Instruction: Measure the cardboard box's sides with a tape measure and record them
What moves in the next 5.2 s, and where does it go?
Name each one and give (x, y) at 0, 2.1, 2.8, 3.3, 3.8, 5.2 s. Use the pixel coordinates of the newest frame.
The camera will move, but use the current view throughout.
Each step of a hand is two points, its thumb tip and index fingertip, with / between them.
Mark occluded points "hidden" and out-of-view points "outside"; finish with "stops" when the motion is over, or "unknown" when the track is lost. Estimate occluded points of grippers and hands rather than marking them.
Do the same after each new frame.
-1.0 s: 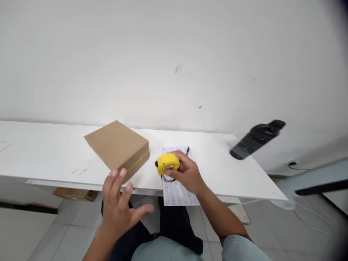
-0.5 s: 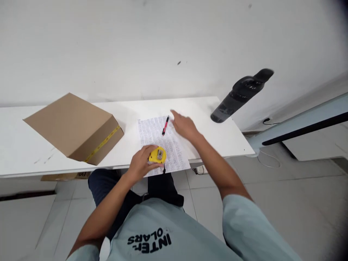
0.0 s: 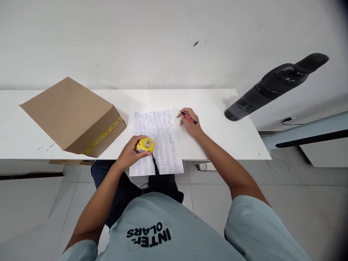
left hand: (151, 154)/(147, 138) (116, 123)/(150, 126) (157, 156)/(151, 134) (155, 154)/(152, 135) (154, 153)/(152, 136) (149, 155)/(150, 137)
right hand: (182, 114)/(179, 111) (176, 122)/(177, 120) (175, 120)/(177, 122) stops

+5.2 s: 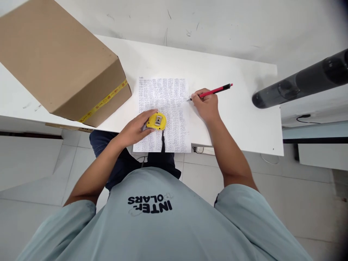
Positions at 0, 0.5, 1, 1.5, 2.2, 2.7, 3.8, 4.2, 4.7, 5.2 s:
yellow tape measure: (157, 122) (137, 131) (75, 156) (67, 37) (89, 56) (72, 101) outside outside (74, 122) (137, 155)
red and black pen: (211, 92) (175, 109) (167, 106) stops
cardboard box with yellow tape: (65, 67) (65, 67) (65, 67) (65, 67) (65, 67) (65, 67) (65, 67) (65, 67) (65, 67) (37, 92)
left hand: (153, 131)/(157, 111) (137, 143)/(127, 123) (82, 175)/(36, 189) (31, 141)/(11, 137) (39, 127)/(32, 108) outside (23, 143)/(8, 130) outside (83, 150)/(64, 162) (71, 107)/(39, 86)
right hand: (191, 95)/(194, 99) (180, 103)/(175, 97) (68, 174)/(81, 146) (111, 34)/(125, 36) (108, 66)/(119, 62) (92, 108)/(103, 94) outside/(26, 7) outside (86, 121)/(80, 96) (140, 163)/(137, 150)

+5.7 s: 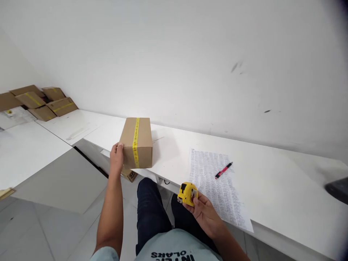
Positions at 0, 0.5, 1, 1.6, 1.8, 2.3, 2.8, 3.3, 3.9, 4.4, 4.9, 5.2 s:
yellow tape measure: (188, 194) (184, 182) (182, 183) (201, 156) (193, 155) (206, 159) (202, 152) (195, 195) (204, 181) (209, 170) stops
red and black pen: (223, 170) (223, 170) (223, 170) (223, 170) (223, 170) (223, 170) (223, 170) (223, 170) (223, 170) (255, 164) (265, 166) (264, 166)
cardboard box with yellow tape: (136, 142) (166, 149) (167, 146) stops
left hand: (122, 145)/(124, 144) (148, 155)/(145, 147) (165, 190)/(170, 189) (136, 148)/(141, 143) (151, 157)/(150, 145) (143, 159)/(143, 157) (142, 140)/(144, 135) (181, 187)/(185, 187) (215, 190)/(203, 183) (217, 177)/(207, 170) (218, 178)/(208, 170) (219, 181)/(209, 172)
right hand: (194, 198)/(188, 189) (189, 188)/(183, 176) (187, 191)/(183, 178) (205, 162)/(212, 149) (196, 161)/(203, 147) (212, 164)/(214, 150) (207, 160)/(213, 144) (200, 203)/(200, 188) (244, 167)/(236, 155) (245, 156)/(241, 159) (241, 158)/(254, 169) (242, 159)/(256, 169)

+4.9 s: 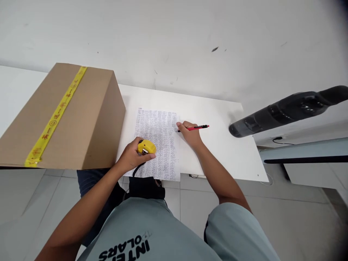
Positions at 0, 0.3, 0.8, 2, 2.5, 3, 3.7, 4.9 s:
yellow tape measure: (146, 148) (148, 149) (149, 150) (149, 150) (149, 150) (147, 153) (69, 229) (92, 167)
red and black pen: (194, 128) (194, 128) (195, 128) (195, 127) (196, 128) (183, 131) (157, 159) (157, 159)
left hand: (155, 156)/(145, 147) (155, 157)/(147, 147) (156, 158)/(148, 147) (157, 158)/(148, 147) (157, 159)/(148, 147) (157, 161)/(147, 149) outside/(76, 203) outside
right hand: (176, 123)/(186, 132) (177, 124)/(187, 132) (178, 124)/(188, 132) (179, 124)/(189, 132) (180, 126)/(189, 133) (177, 125)/(177, 123) (77, 260)/(84, 201) (89, 180)/(105, 144)

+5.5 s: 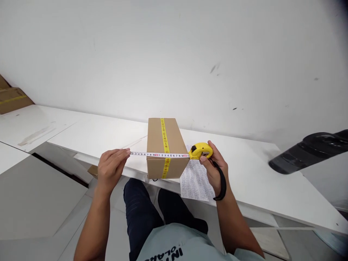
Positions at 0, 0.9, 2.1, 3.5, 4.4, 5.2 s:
yellow tape measure: (201, 151) (199, 149) (210, 148) (191, 133) (174, 177) (181, 154)
cardboard box with yellow tape: (166, 147) (166, 147) (166, 147) (166, 147) (166, 147) (147, 151)
left hand: (127, 157)/(131, 152) (148, 164)/(148, 153) (200, 160)/(195, 144) (117, 159)/(117, 152) (166, 192)/(168, 190) (122, 154)/(120, 155)
right hand: (201, 156)/(207, 142) (199, 155)/(203, 141) (213, 153)/(215, 140) (195, 134)/(194, 125) (182, 178)/(175, 166) (186, 150)/(178, 142)

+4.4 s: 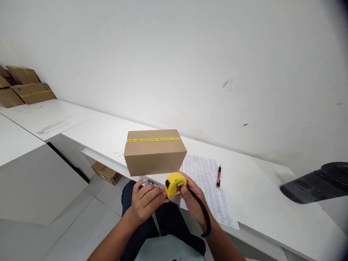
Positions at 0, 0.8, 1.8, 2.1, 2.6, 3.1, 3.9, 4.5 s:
yellow tape measure: (175, 184) (185, 162) (162, 154) (165, 151) (172, 173) (199, 165) (200, 187) (193, 202)
cardboard box with yellow tape: (154, 152) (151, 153) (154, 165) (156, 164) (160, 152) stops
left hand: (166, 198)/(168, 196) (128, 154)/(126, 155) (127, 156)/(127, 151) (137, 175)/(132, 165) (141, 178)/(151, 173) (132, 166)/(135, 163) (158, 202)/(156, 200) (204, 213)/(200, 192)
right hand: (183, 187)/(178, 174) (190, 160)/(183, 150) (165, 155)/(164, 148) (166, 152)/(167, 145) (182, 175)/(179, 162) (202, 169)/(203, 157) (208, 191)/(198, 179) (200, 213)/(192, 202)

